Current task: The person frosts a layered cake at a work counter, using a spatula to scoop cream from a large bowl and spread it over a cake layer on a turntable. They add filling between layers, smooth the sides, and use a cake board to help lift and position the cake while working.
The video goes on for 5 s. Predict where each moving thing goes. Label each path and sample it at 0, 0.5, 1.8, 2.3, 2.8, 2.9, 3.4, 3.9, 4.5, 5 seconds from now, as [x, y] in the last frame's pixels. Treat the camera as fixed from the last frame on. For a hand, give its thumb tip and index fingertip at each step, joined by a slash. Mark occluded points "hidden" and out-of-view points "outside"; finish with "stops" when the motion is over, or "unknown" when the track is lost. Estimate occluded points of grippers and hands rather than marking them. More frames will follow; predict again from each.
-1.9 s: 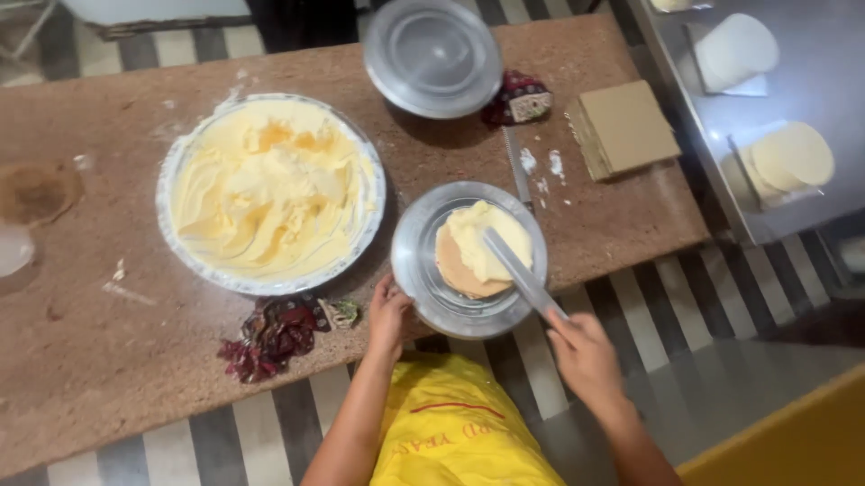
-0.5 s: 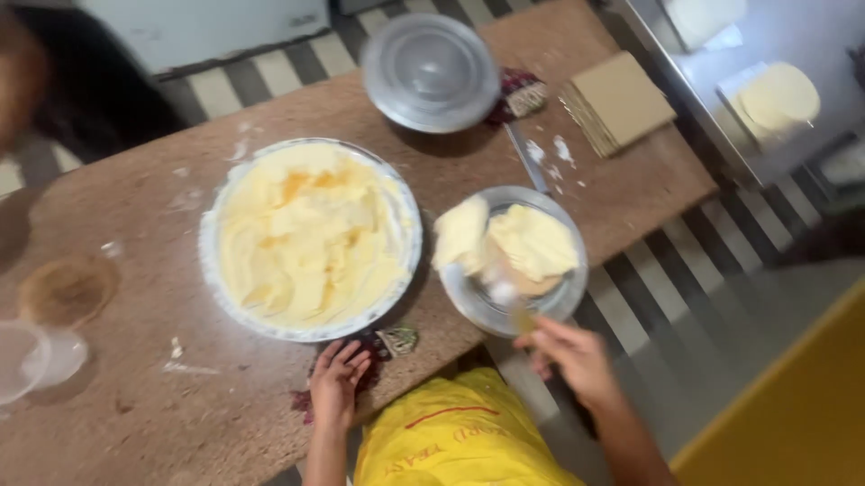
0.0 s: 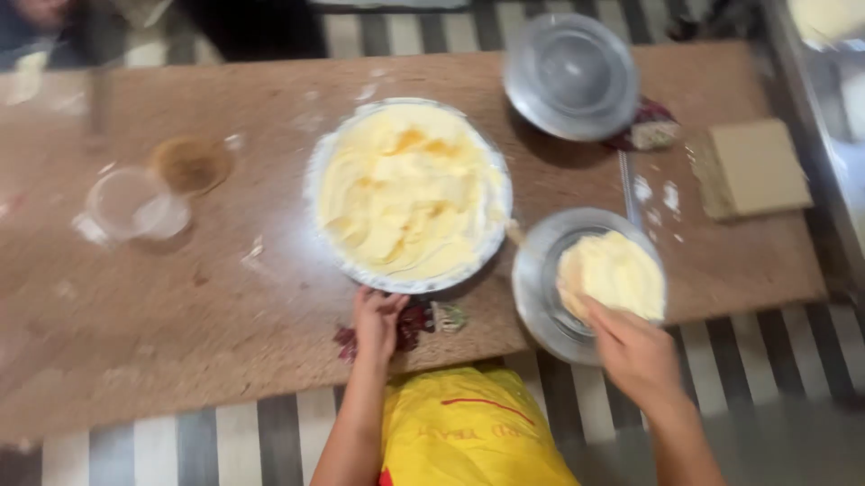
long icing spatula with black handle: [573, 290] [444, 289] [682, 366] [677, 363] [657, 368] [651, 364] [636, 358] [640, 364] [570, 356] [546, 275]
metal cake turntable: [588, 285] [588, 285] [607, 296] [614, 296] [590, 291] [586, 288] [594, 292] [599, 297] [597, 277] [597, 277]
round cream-frosted cake: [612, 279] [612, 279] [629, 296] [638, 290] [608, 288] [607, 284] [618, 288] [626, 295] [619, 269] [619, 269]
left hand: [386, 298]/[375, 279] [399, 295]/[390, 275] [530, 353]/[528, 355] [538, 344]/[551, 360] [486, 339]/[489, 348] [467, 298]/[478, 325] [541, 404]/[543, 407] [535, 394]/[530, 399] [516, 342]/[517, 311] [436, 304]/[419, 283]
right hand: [593, 319]/[585, 297] [451, 289]/[438, 280] [677, 402]/[681, 382] [676, 396]/[675, 377] [656, 402]/[662, 379] [650, 401]/[656, 377] [637, 396]/[645, 374] [638, 399]/[645, 376] [606, 402]/[594, 372] [575, 293]/[547, 269]

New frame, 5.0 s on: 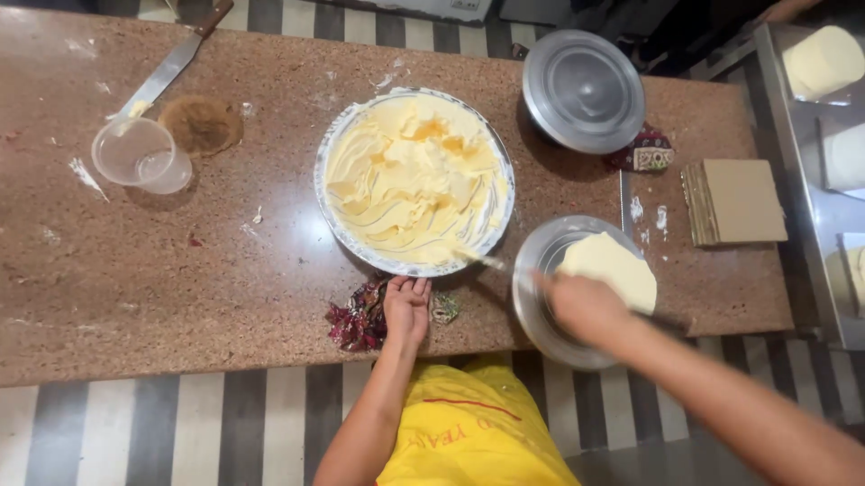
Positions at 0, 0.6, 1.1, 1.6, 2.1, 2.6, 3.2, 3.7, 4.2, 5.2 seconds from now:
long icing spatula with black handle: [534, 277] [482, 190] [505, 270] [662, 277] [672, 277] [672, 261] [665, 249] [661, 276] [538, 209] [647, 248]
metal cake turntable: [582, 292] [582, 292] [582, 292] [598, 281] [600, 286] [599, 284] [597, 282] [590, 266] [586, 286] [592, 271]
round cream-frosted cake: [608, 277] [608, 277] [608, 277] [621, 277] [626, 285] [623, 283] [623, 284] [617, 267] [606, 274] [616, 268]
left hand: [420, 296]/[405, 273] [424, 291]/[411, 268] [523, 325]/[531, 306] [535, 308]/[543, 289] [541, 312]/[547, 293] [558, 348]/[564, 326] [571, 342]/[566, 317] [543, 304]/[552, 289] [437, 281]/[409, 267] [543, 303]/[555, 287]
right hand: [560, 297]/[536, 272] [481, 199]/[460, 186] [507, 269]/[489, 258] [668, 294]/[675, 285] [691, 303]/[685, 282] [675, 272]/[673, 258] [669, 262]/[667, 254] [682, 294]/[665, 274] [519, 214]/[509, 202] [659, 264]/[661, 258]

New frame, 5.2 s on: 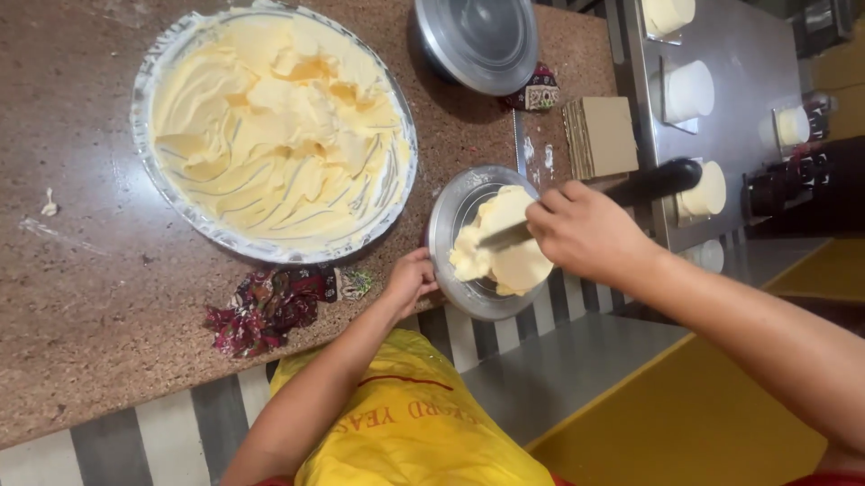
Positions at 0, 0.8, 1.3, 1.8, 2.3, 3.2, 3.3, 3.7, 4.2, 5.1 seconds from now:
long icing spatula with black handle: [547, 224] [550, 246] [550, 260] [546, 219] [544, 237] [536, 254] [534, 267] [382, 258] [417, 331] [493, 359]
metal cake turntable: [487, 243] [486, 239] [481, 232] [478, 225] [476, 227] [472, 225] [473, 222] [497, 233] [497, 233] [461, 237]
round cream-frosted cake: [510, 240] [511, 245] [503, 232] [502, 224] [501, 226] [497, 221] [497, 218] [521, 232] [521, 232] [482, 236]
left hand: [433, 273]/[445, 255] [448, 301]/[453, 286] [425, 260]/[425, 236] [437, 272]/[442, 259] [420, 251]/[424, 229] [414, 271]/[422, 257] [395, 267]/[404, 237] [320, 256]/[317, 225] [332, 239]/[342, 224] [334, 226]/[348, 229]
right hand: [558, 241]/[558, 234] [566, 252]/[564, 245] [556, 273]/[552, 262] [553, 238]/[548, 224] [543, 247]/[549, 245] [550, 267]/[560, 269] [548, 280]/[558, 280] [391, 284]/[384, 257] [429, 359]/[428, 339] [495, 379]/[499, 354]

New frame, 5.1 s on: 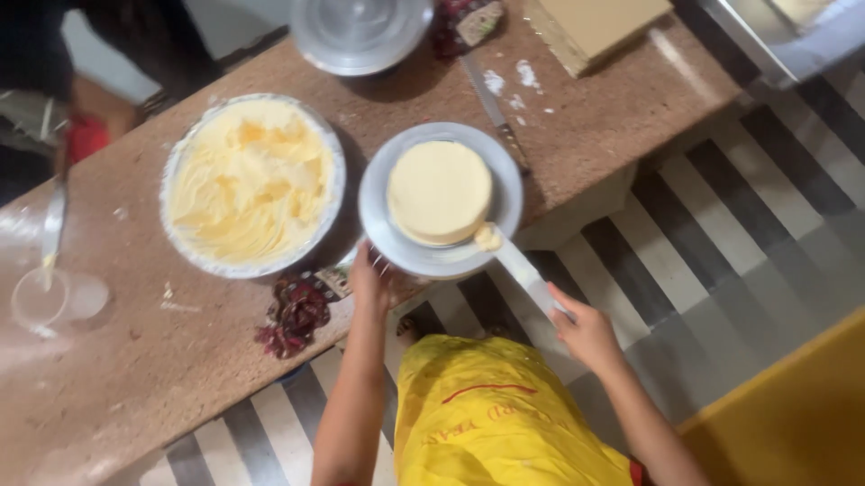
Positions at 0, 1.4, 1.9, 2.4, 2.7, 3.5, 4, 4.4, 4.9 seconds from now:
long icing spatula with black handle: [543, 294] [478, 235] [469, 237] [466, 246] [520, 234] [495, 247] [492, 243] [488, 243] [440, 278]
metal cake turntable: [441, 200] [443, 184] [446, 187] [452, 187] [441, 192] [454, 199] [452, 199] [451, 199] [456, 190]
round cream-frosted cake: [439, 192] [444, 173] [447, 178] [454, 174] [442, 181] [456, 189] [453, 188] [452, 188] [460, 180]
left hand: [359, 243]/[374, 239] [419, 258]/[420, 242] [435, 270]/[437, 267] [423, 257]/[425, 256] [357, 203]/[379, 208] [420, 277]/[430, 284] [473, 331]/[477, 334] [459, 331]/[466, 331] [406, 249]/[407, 229]
right hand: [552, 315]/[552, 286] [486, 274]/[482, 250] [484, 272]/[476, 248] [479, 278]/[476, 253] [529, 280]/[533, 255] [505, 284]/[505, 265] [499, 280]/[499, 261] [497, 278]/[496, 259] [468, 314]/[456, 293]

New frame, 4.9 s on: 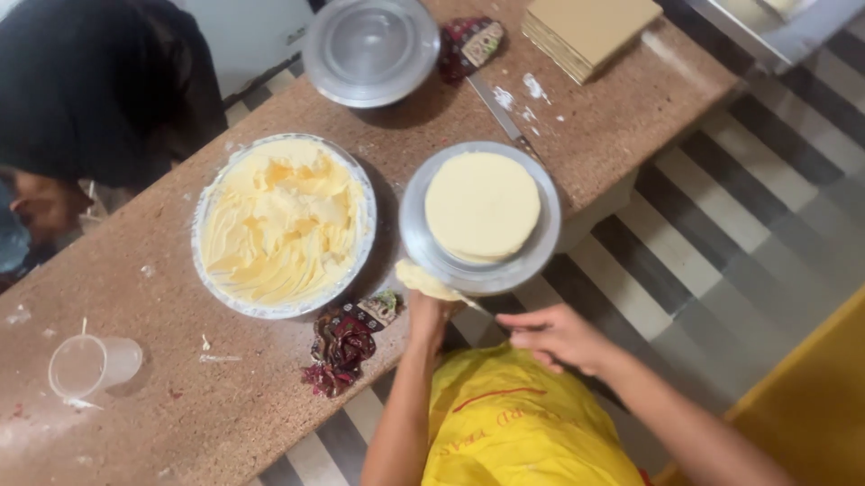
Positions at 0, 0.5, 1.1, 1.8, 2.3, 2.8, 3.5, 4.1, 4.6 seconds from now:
long icing spatula with black handle: [480, 308] [412, 291] [534, 252] [532, 250] [521, 256] [417, 299] [615, 254] [672, 250] [605, 244]
metal cake turntable: [480, 217] [497, 206] [481, 201] [487, 212] [484, 215] [491, 215] [483, 229] [499, 218] [508, 214]
round cream-frosted cake: [482, 207] [502, 195] [479, 191] [485, 201] [483, 205] [493, 204] [479, 220] [497, 216] [505, 216]
left hand: [438, 282]/[435, 262] [369, 298]/[352, 273] [493, 340]/[499, 342] [495, 332]/[508, 325] [485, 348]/[504, 335] [426, 320]/[412, 285] [400, 218]/[416, 218] [601, 357]/[602, 342] [606, 303]/[575, 252]
right hand: [515, 341]/[498, 321] [433, 311]/[416, 290] [551, 296]/[550, 267] [550, 292]/[549, 268] [543, 291]/[541, 267] [437, 325]/[426, 306] [627, 288]/[621, 260] [666, 286]/[667, 236] [603, 265]/[597, 233]

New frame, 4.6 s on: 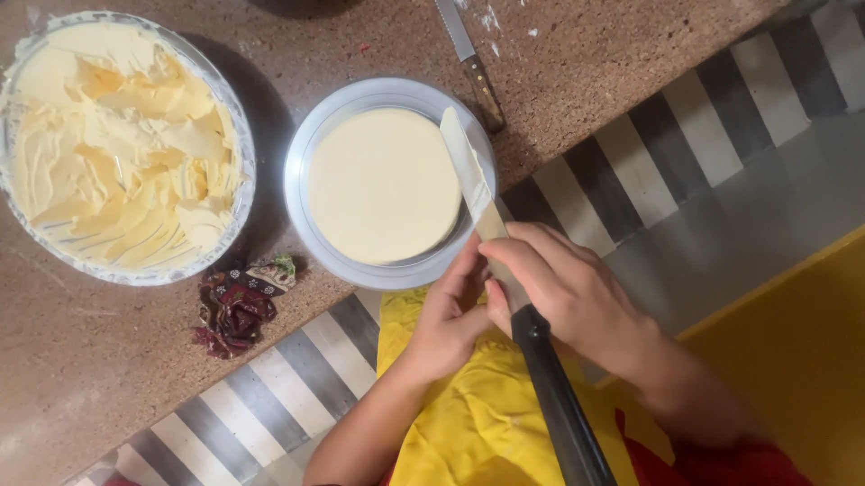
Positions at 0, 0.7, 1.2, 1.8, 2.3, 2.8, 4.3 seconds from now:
long icing spatula with black handle: [503, 259] [499, 252] [504, 254] [552, 185] [307, 246] [465, 248] [507, 254]
metal cake turntable: [389, 182] [391, 182] [384, 177] [376, 164] [396, 157] [365, 160] [400, 173]
round cream-frosted cake: [384, 185] [387, 190] [382, 184] [381, 153] [407, 146] [367, 152] [394, 179]
left hand: [503, 307]/[485, 229] [502, 299]/[487, 225] [488, 303]/[485, 234] [306, 222]/[322, 201] [263, 251]/[246, 232] [271, 166]/[292, 161] [487, 296]/[486, 229]
right hand: [495, 286]/[494, 245] [492, 278]/[487, 239] [493, 284]/[490, 248] [556, 262]/[550, 244] [321, 268]/[329, 263] [471, 276]/[467, 268] [493, 279]/[496, 241]

